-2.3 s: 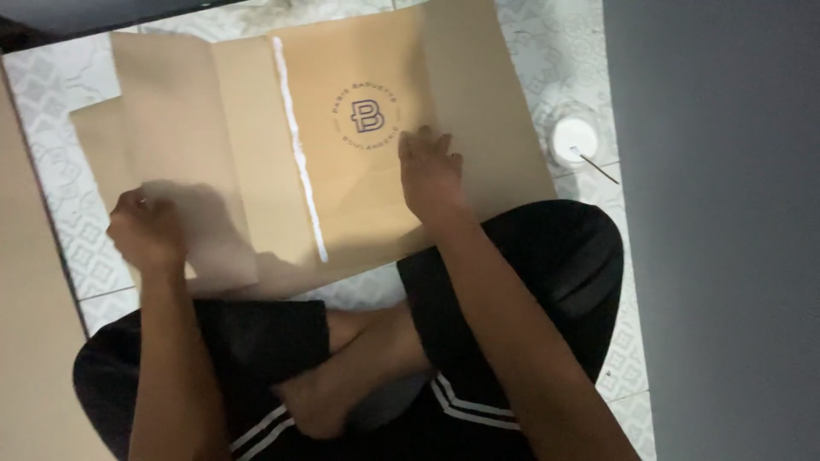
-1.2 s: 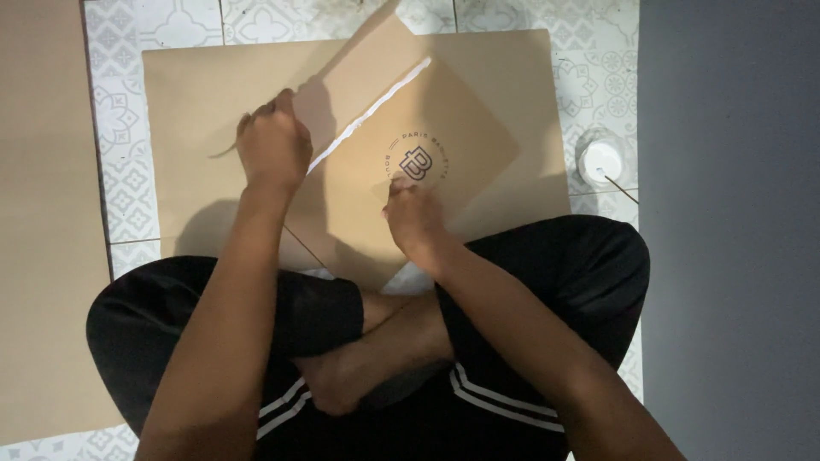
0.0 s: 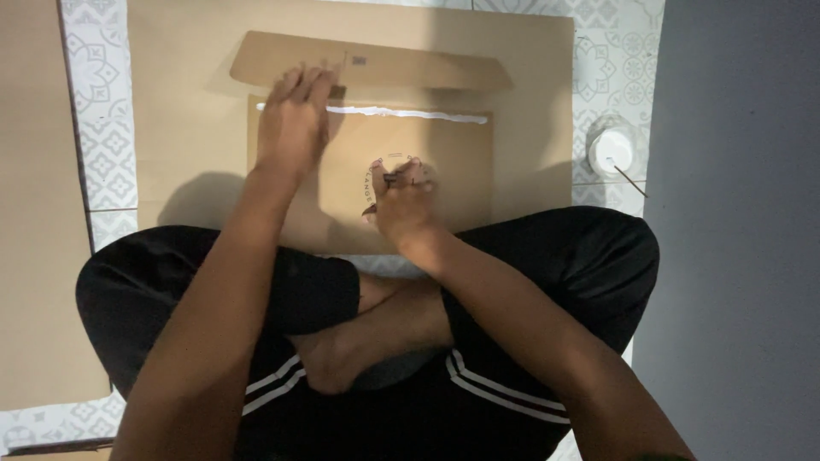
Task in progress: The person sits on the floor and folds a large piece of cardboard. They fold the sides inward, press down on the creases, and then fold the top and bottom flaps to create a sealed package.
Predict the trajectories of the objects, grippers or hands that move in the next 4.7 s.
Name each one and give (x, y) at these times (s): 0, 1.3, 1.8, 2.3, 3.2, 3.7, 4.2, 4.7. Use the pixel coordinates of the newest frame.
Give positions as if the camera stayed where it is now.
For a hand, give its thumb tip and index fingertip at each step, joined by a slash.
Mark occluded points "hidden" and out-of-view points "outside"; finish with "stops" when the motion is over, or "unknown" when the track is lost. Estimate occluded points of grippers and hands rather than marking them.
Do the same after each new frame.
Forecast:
brown paper bag with printed logo: (372, 149) (369, 132) (370, 134) (385, 136) (380, 143) (375, 137) stops
left hand: (318, 125)/(333, 67) (334, 126)/(298, 83) (328, 126)/(302, 85) (382, 201)/(373, 157) (334, 130)/(298, 88) (332, 128)/(306, 87) stops
right hand: (362, 221)/(377, 165) (384, 97)/(375, 96) (390, 85)/(387, 82) (445, 53)/(419, 27) (369, 94)/(359, 91) (373, 94)/(364, 94) (373, 98)/(365, 94) (377, 99)/(371, 95)

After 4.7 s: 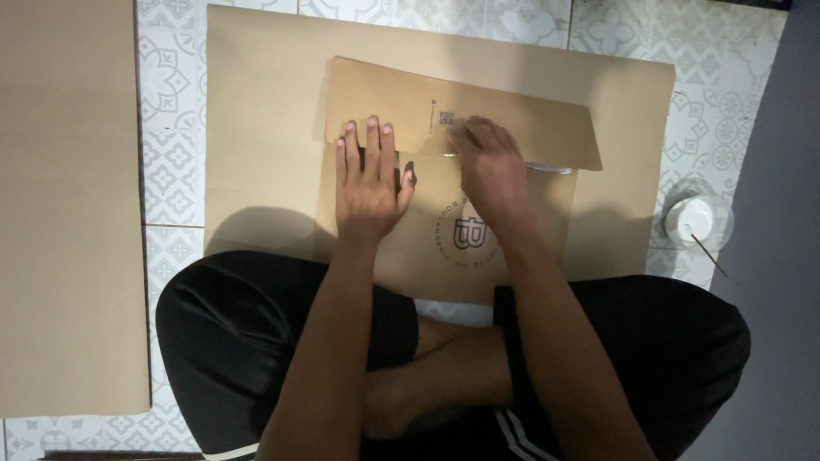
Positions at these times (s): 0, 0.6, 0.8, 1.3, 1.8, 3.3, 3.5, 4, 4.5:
right hand: (459, 142)/(451, 136) (462, 143)/(450, 135) (460, 143)/(449, 138) (456, 142)/(449, 138) (455, 144)/(449, 142) (495, 128)/(524, 88) (500, 135)/(524, 94) (427, 138)/(445, 83) (424, 146)/(423, 106)

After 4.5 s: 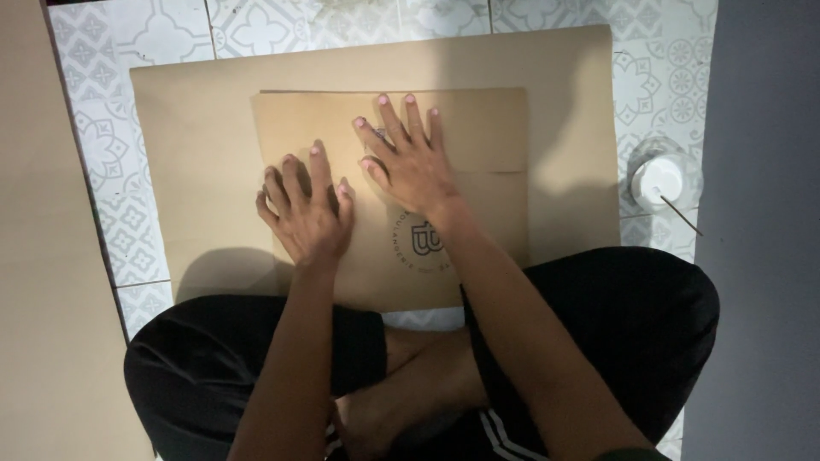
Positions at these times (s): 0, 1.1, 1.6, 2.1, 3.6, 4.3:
left hand: (342, 183)/(315, 148) (329, 189)/(279, 164) (372, 188)/(347, 145) (368, 187)/(361, 144) (376, 144)/(356, 102) (373, 147)/(359, 107)
right hand: (363, 163)/(355, 123) (361, 164)/(353, 123) (363, 164)/(357, 122) (367, 164)/(383, 117) (415, 165)/(450, 126) (383, 157)/(405, 104)

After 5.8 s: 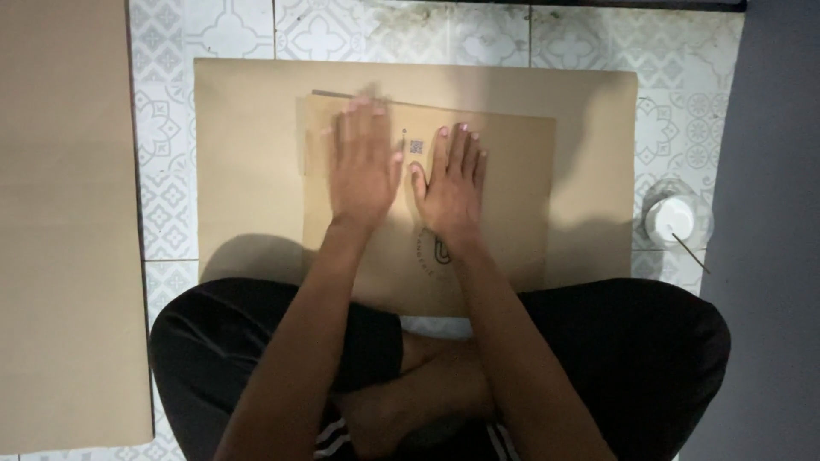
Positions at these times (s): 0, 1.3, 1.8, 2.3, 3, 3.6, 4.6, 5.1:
left hand: (403, 141)/(381, 100) (367, 131)/(326, 91) (366, 130)/(307, 96) (380, 129)/(365, 86) (407, 146)/(399, 107) (406, 147)/(399, 107) (408, 149)/(400, 107) (365, 132)/(344, 95)
right hand: (413, 167)/(443, 127) (417, 150)/(436, 107) (417, 151)/(435, 108) (417, 150)/(434, 109) (429, 150)/(459, 114) (488, 144)/(523, 117) (416, 144)/(438, 103) (418, 151)/(432, 112)

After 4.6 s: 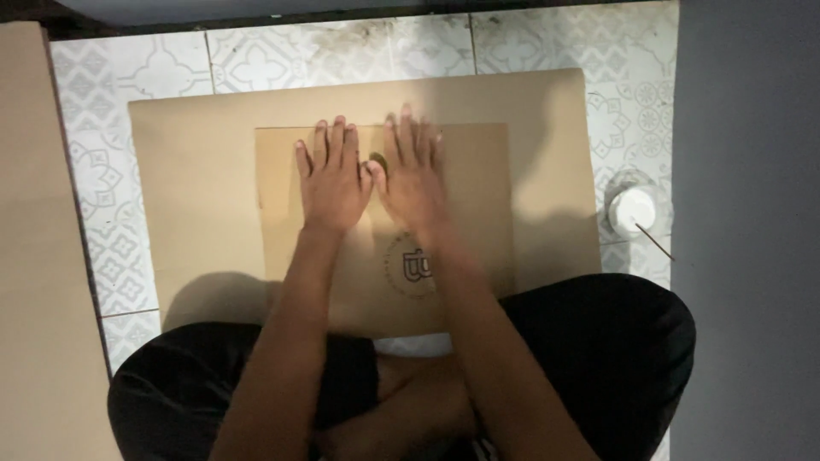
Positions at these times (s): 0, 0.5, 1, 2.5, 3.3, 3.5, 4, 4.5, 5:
left hand: (366, 167)/(352, 126) (319, 155)/(292, 121) (304, 156)/(255, 127) (355, 223)/(290, 187) (339, 185)/(285, 178) (348, 175)/(307, 143) stops
right hand: (372, 163)/(388, 119) (375, 169)/(385, 128) (375, 169)/(384, 128) (374, 170)/(385, 130) (370, 168)/(384, 129) (370, 168)/(384, 128) (422, 164)/(468, 135) (353, 174)/(374, 130) (427, 152)/(460, 121)

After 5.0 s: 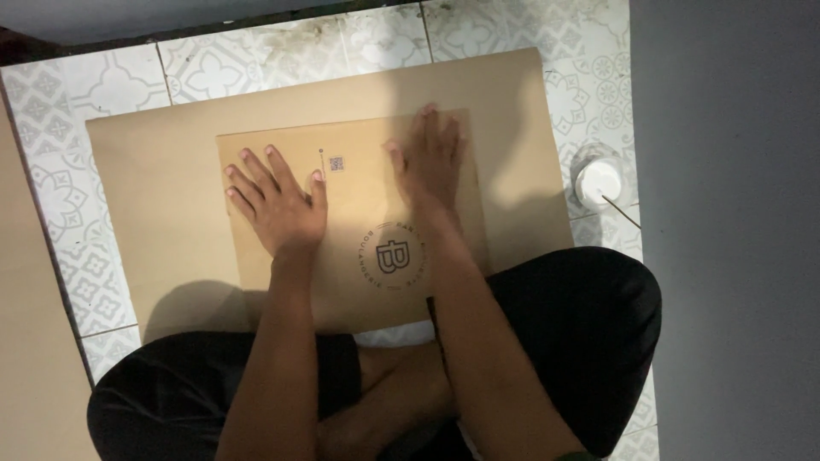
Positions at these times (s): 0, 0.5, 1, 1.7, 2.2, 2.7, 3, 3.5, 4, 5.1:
brown paper bag with printed logo: (354, 225) (356, 224) (358, 225) (377, 171) (369, 156) (367, 172) (368, 170) (369, 168) (366, 173) (367, 177)
left hand: (319, 177)/(269, 149) (320, 176)/(270, 147) (311, 180)/(270, 149) (285, 247)/(257, 227) (291, 266)/(284, 260) (281, 277)/(249, 262) (279, 279)/(250, 256) (278, 292)/(253, 255) (326, 277)/(303, 251) (346, 281)/(326, 242)
right hand: (393, 144)/(422, 110) (415, 138)/(451, 109) (369, 180)/(384, 158) (378, 223)/(352, 187) (322, 258)/(303, 226) (317, 273)/(294, 250) (329, 275)/(296, 260) (329, 269)/(303, 263) (336, 268)/(334, 250) (371, 280)/(368, 257)

